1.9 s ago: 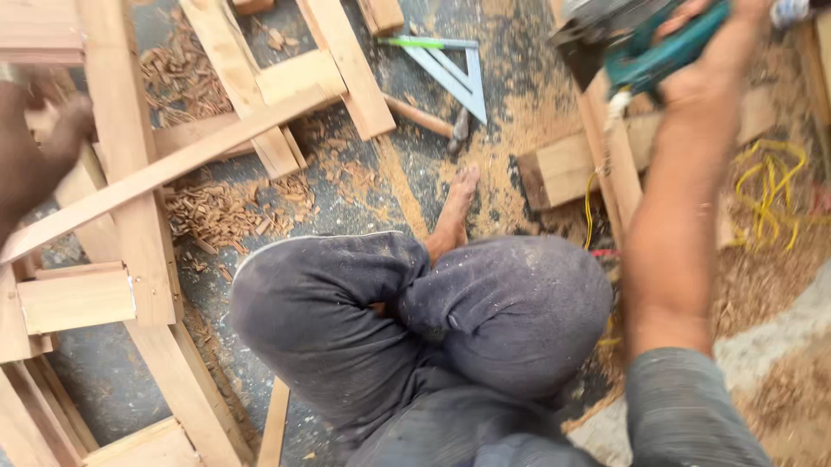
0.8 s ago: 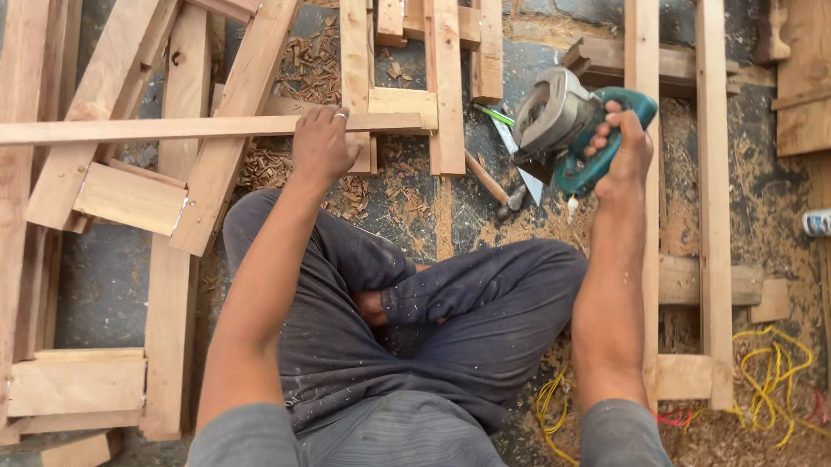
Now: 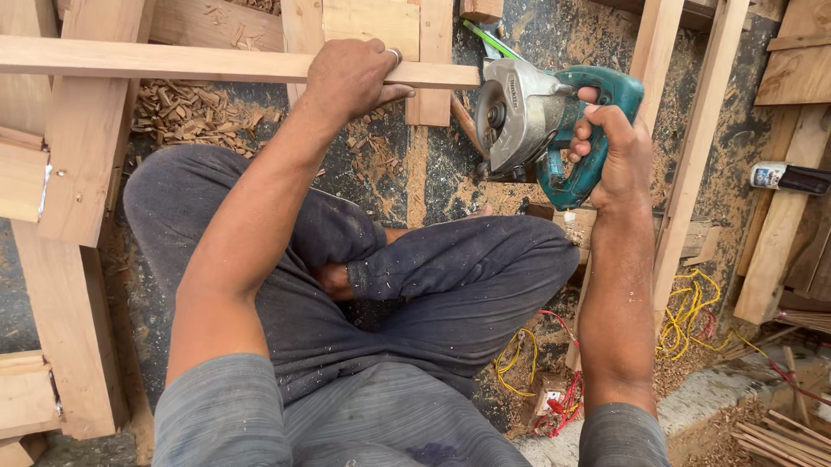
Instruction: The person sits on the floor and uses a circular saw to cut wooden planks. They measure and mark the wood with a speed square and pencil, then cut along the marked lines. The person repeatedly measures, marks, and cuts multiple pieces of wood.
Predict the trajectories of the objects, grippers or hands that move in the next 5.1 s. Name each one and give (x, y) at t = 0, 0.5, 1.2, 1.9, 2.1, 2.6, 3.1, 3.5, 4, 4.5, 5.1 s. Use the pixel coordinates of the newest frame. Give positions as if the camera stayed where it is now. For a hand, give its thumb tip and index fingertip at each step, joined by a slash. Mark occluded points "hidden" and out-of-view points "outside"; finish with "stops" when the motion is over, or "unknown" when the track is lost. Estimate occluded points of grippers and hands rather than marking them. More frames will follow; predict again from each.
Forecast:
teal circular saw: (548, 127) (541, 123) (530, 115) (540, 111) (554, 99) (699, 113) (669, 143) (656, 145) (631, 137) (653, 149) (628, 154)
long thin wooden strip: (236, 66) (239, 61) (220, 57) (208, 55) (212, 58) (291, 54) (291, 87) stops
wooden-handled hammer: (465, 123) (465, 123) (465, 123) (465, 123) (465, 123) (465, 123) (465, 123) (410, 122) (409, 132) (385, 129) (385, 129)
left hand: (411, 91)/(381, 67) (417, 92)/(385, 68) (418, 98)/(390, 67) (422, 104)/(389, 77) (418, 107)/(387, 79) (400, 89)/(390, 34) (504, 196)/(520, 146) (514, 185)/(492, 150) (567, 219)/(551, 193) (396, 249)/(387, 222) (416, 244)/(407, 212)
right hand: (595, 110)/(586, 94) (592, 107)/(583, 89) (587, 100)/(580, 84) (581, 96)/(576, 81) (592, 89)/(586, 74) (680, 134)/(684, 122) (650, 152)/(642, 158) (658, 145)/(645, 147) (642, 138)/(631, 136) (658, 152)/(644, 152) (617, 183)/(590, 176)

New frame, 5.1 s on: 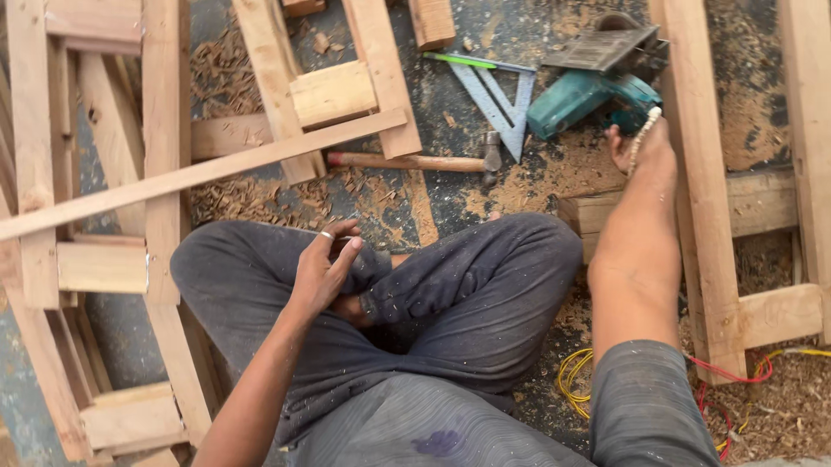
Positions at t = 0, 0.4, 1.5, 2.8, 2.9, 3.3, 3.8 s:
teal circular saw: (600, 84) (524, 97) stops
long thin wooden strip: (203, 173) (203, 173) (115, 206) (125, 220) (127, 218) (149, 190) (169, 180)
green pen: (461, 61) (461, 61) (418, 106) (407, 131) (402, 143) (428, 159) (443, 184)
narrow wooden frame with pale crosspieces: (322, 67) (322, 67) (322, 67) (322, 67) (322, 67) (292, 115) (307, 142)
left hand: (356, 242)/(352, 222) (296, 232)/(288, 216) (219, 179)/(223, 160) (271, 167)/(243, 153) (272, 165)/(245, 144) (263, 148)/(246, 125) (261, 146)/(243, 124)
right hand: (653, 114)/(615, 122) (632, 107)/(628, 113) (430, 106)/(428, 94) (389, 157)/(410, 127) (382, 168)/(405, 129) (418, 180)/(451, 160) (428, 197)/(462, 173)

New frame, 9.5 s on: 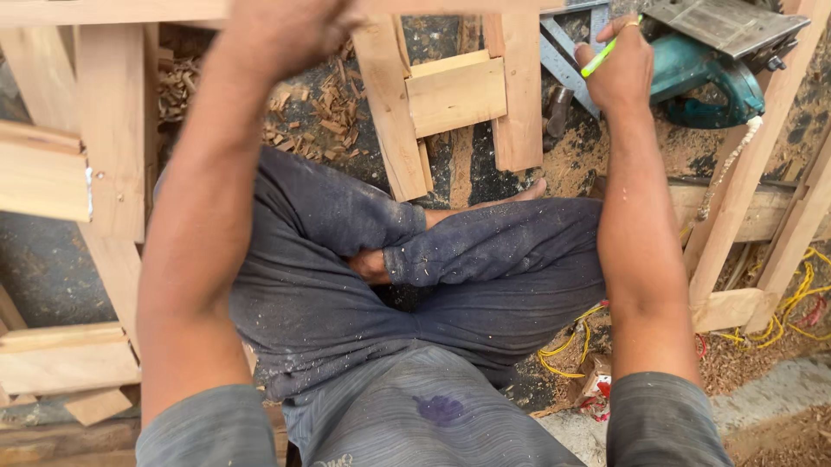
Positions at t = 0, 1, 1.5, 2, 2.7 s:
long thin wooden strip: (208, 6) (259, 39) (252, 42) (272, 37) (294, 39)
green pen: (602, 54) (520, 90) (470, 112) (506, 114) (484, 114)
metal speed square: (574, 45) (474, 80) (412, 102) (397, 102) (395, 106)
left hand: (376, 35)/(349, 22) (370, 74)/(353, 36) (380, 40)/(361, 18) (358, 46)/(354, 35) (347, 42)/(347, 36)

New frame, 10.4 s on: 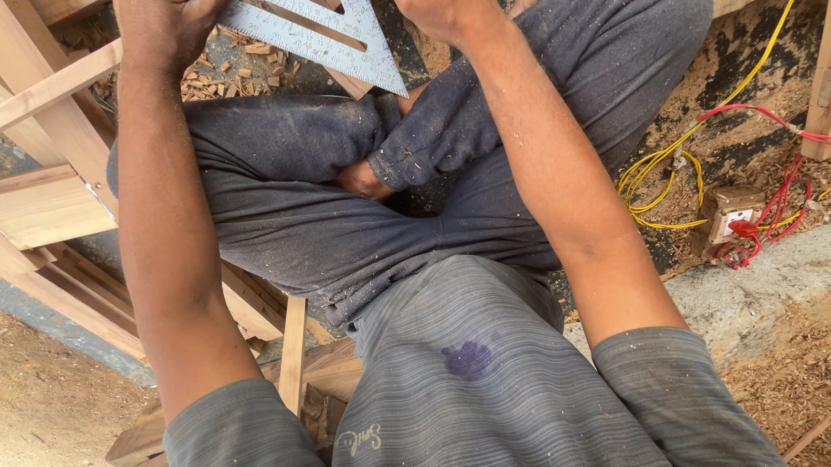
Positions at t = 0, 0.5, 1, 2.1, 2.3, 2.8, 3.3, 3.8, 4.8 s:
long thin wooden strip: (76, 77) (68, 78) outside stops
green pen: hidden (439, 9) outside outside stops
metal speed square: (312, 16) outside (348, 32) (600, 166) stops

